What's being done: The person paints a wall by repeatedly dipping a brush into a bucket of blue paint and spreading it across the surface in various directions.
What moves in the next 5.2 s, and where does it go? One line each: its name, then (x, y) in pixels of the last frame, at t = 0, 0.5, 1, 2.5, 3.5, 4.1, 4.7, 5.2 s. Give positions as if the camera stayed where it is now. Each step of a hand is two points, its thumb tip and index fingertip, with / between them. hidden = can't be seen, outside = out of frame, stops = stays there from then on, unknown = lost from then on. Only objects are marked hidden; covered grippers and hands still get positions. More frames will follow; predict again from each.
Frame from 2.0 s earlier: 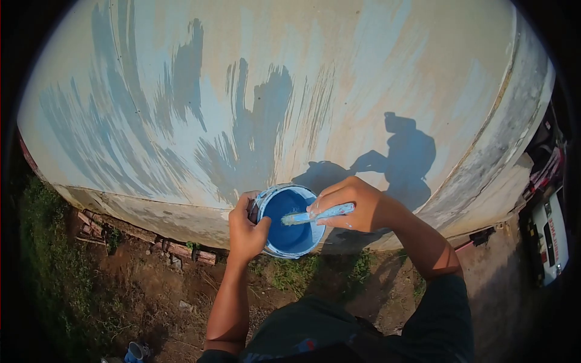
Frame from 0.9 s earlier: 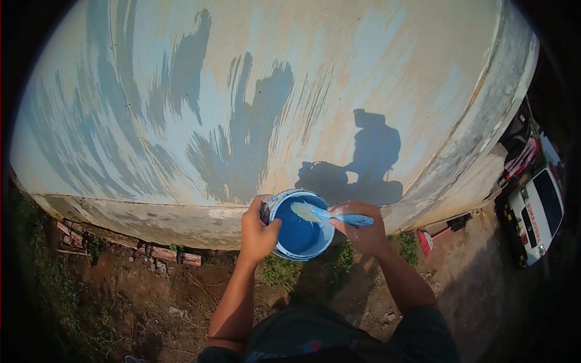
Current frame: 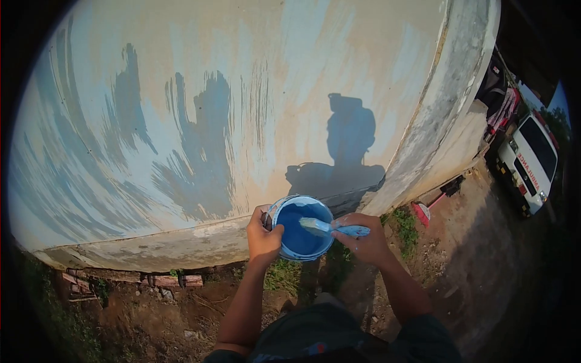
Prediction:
blue paint bucket: (302, 228) (346, 190) (377, 172) (383, 171) (372, 143) (347, 169) (336, 190) (337, 201)
blue-handled paintbrush: (332, 228) (376, 186) (402, 167) (413, 162) (393, 74) (396, 70) (389, 74) (351, 130)
left hand: (279, 226)/(275, 211) (327, 189)/(323, 173) (361, 170)/(358, 157) (366, 169)/(365, 154) (353, 140)/(348, 122) (328, 169)/(321, 152) (316, 194)/(309, 178) (319, 206)/(310, 191)
right hand: (336, 234)/(339, 227) (379, 190)/(381, 183) (405, 170)/(407, 166) (415, 170)/(416, 165) (396, 88)/(393, 78) (398, 78)/(397, 70) (390, 85)/(389, 75) (356, 140)/(352, 133)

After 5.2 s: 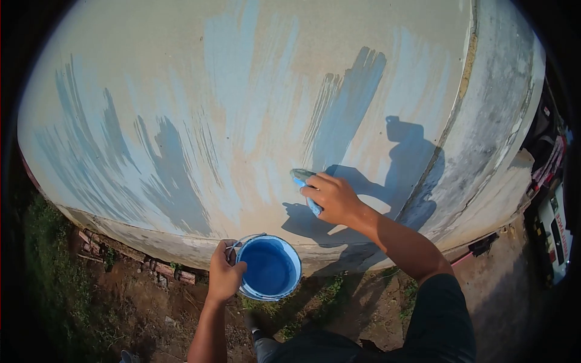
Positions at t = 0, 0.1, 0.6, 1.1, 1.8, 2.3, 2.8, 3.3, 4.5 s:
blue paint bucket: (268, 268) (264, 269) (254, 266) (272, 269) (263, 274) (280, 264) (315, 258) (307, 260) (247, 264)
blue-handled paintbrush: (307, 189) (314, 148) (300, 219) (336, 199) (308, 212) (374, 109) (365, 195) (362, 194) (278, 156)
left hand: (242, 267)/(238, 248) (240, 267)/(236, 250) (228, 266)/(223, 248) (247, 268)/(243, 251) (237, 277)/(229, 259) (252, 264)/(246, 244) (287, 255)/(284, 233) (280, 258)/(275, 238) (223, 269)/(215, 252)
right hand: (314, 201)/(305, 193) (318, 157)/(313, 150) (309, 230)/(301, 225) (340, 212)/(335, 205) (309, 222)/(306, 218) (379, 134)/(372, 122) (372, 209)/(366, 202) (364, 209)/(359, 200) (284, 172)/(275, 165)

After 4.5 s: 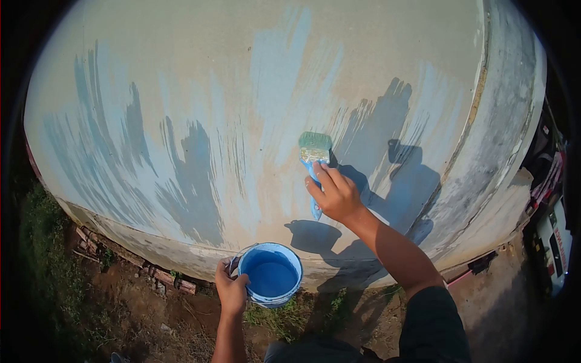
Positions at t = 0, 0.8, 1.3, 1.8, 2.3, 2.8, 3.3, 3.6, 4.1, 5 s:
blue paint bucket: (270, 274) (247, 284) (273, 284) (298, 276) (280, 283) (261, 288) (223, 274) (213, 272) (214, 273) (225, 273)
blue-handled paintbrush: (314, 171) (300, 200) (380, 145) (337, 214) (308, 220) (303, 160) (252, 238) (226, 270) (220, 278) (256, 262)
left hand: (245, 278)/(237, 261) (225, 284)/(220, 268) (249, 283)/(242, 268) (274, 276)/(266, 260) (257, 287)/(247, 273) (238, 292)/(231, 275) (199, 280)/(190, 261) (193, 277)/(184, 259) (197, 277)/(187, 260) (208, 275)/(200, 261)
right hand: (318, 185)/(311, 179) (303, 213)/(296, 206) (381, 157)/(379, 149) (345, 227)/(335, 218) (313, 227)/(310, 223) (306, 177)/(298, 168) (252, 242)/(253, 234) (229, 275)/(228, 269) (222, 284)/(219, 274) (266, 259)/(270, 256)

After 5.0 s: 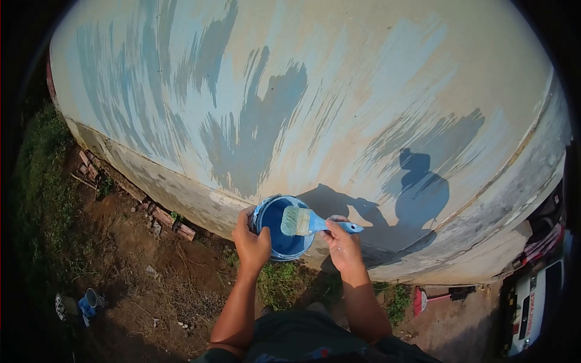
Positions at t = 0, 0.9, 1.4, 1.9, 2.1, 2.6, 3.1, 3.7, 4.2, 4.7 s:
blue paint bucket: (283, 228) (290, 229) (296, 232) (335, 188) (352, 159) (317, 151) (290, 142) (267, 145) (254, 149) (252, 173)
blue-handled paintbrush: (318, 223) (330, 234) (313, 234) (407, 135) (418, 41) (369, 110) (389, 64) (406, 30) (340, 134) (317, 177)
left hand: (262, 227)/(256, 210) (271, 226)/(267, 208) (278, 224)/(278, 206) (312, 169)/(314, 150) (326, 135)/(325, 113) (289, 125)/(286, 102) (257, 115)/(263, 91) (238, 123)/(248, 101) (228, 129)/(239, 108) (226, 155)/(235, 135)
right hand: (331, 222)/(333, 219) (337, 230)/(338, 228) (316, 243)/(315, 234) (410, 151)/(409, 135) (421, 55)/(420, 38) (374, 118)/(372, 107) (391, 70)/(389, 62) (405, 46)/(405, 27) (345, 147)/(342, 137) (319, 182)/(317, 177)

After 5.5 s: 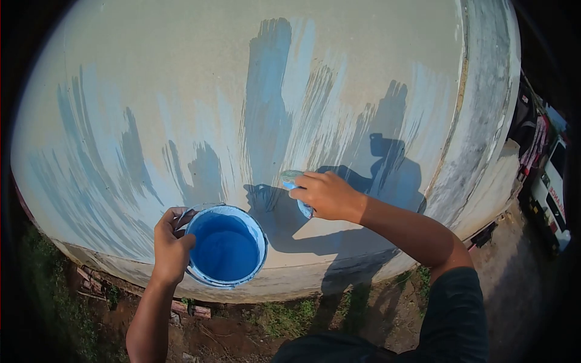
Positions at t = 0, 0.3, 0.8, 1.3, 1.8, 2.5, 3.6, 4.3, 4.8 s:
blue paint bucket: (225, 246) (217, 259) (190, 275) (173, 282) (173, 276) (179, 283) (195, 292) (237, 275) (230, 264)
blue-handled paintbrush: (298, 191) (295, 115) (245, 202) (228, 235) (223, 179) (189, 290) (224, 279) (295, 246) (293, 222)
left hand: (191, 239)/(192, 216) (185, 256)/(184, 235) (164, 273)/(162, 254) (153, 277)/(150, 261) (155, 272)/(153, 256) (163, 279)/(162, 262) (177, 286)/(174, 270) (216, 271)/(214, 254) (211, 255)/(213, 239)
right hand: (306, 201)/(301, 195) (299, 125)/(291, 115) (256, 214)/(243, 204) (231, 237)/(228, 234) (228, 186)/(218, 179) (195, 295)/(187, 291) (224, 276)/(228, 272) (308, 244)/(305, 242) (298, 228)/(301, 222)

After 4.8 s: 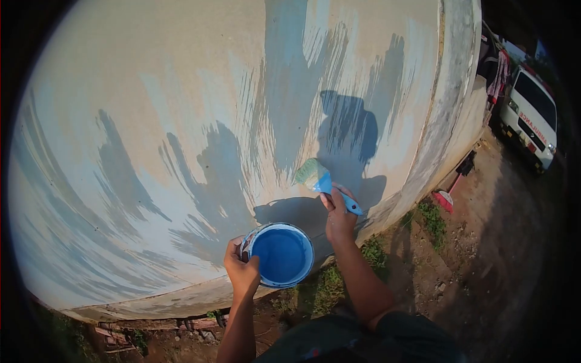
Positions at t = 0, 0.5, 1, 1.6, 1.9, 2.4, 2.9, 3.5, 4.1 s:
blue paint bucket: (279, 255) (259, 277) (256, 274) (249, 272) (246, 273) (236, 278) (239, 281) (245, 276) (263, 265)
blue-handled paintbrush: (327, 186) (324, 191) (337, 217) (342, 213) (301, 185) (324, 218) (319, 230) (293, 237) (275, 263)
left hand: (254, 254)/(249, 236) (237, 276)/(234, 259) (233, 276)/(227, 258) (226, 275)/(221, 255) (224, 275)/(219, 257) (213, 279)/(208, 261) (216, 282)/(211, 265) (222, 277)/(216, 260) (241, 268)/(235, 251)
right hand: (336, 190)/(334, 184) (327, 187)/(327, 185) (340, 212)/(339, 211) (344, 210)/(344, 210) (305, 188)/(304, 184) (327, 213)/(325, 213) (320, 225)/(318, 224) (301, 228)/(298, 223) (269, 272)/(274, 266)

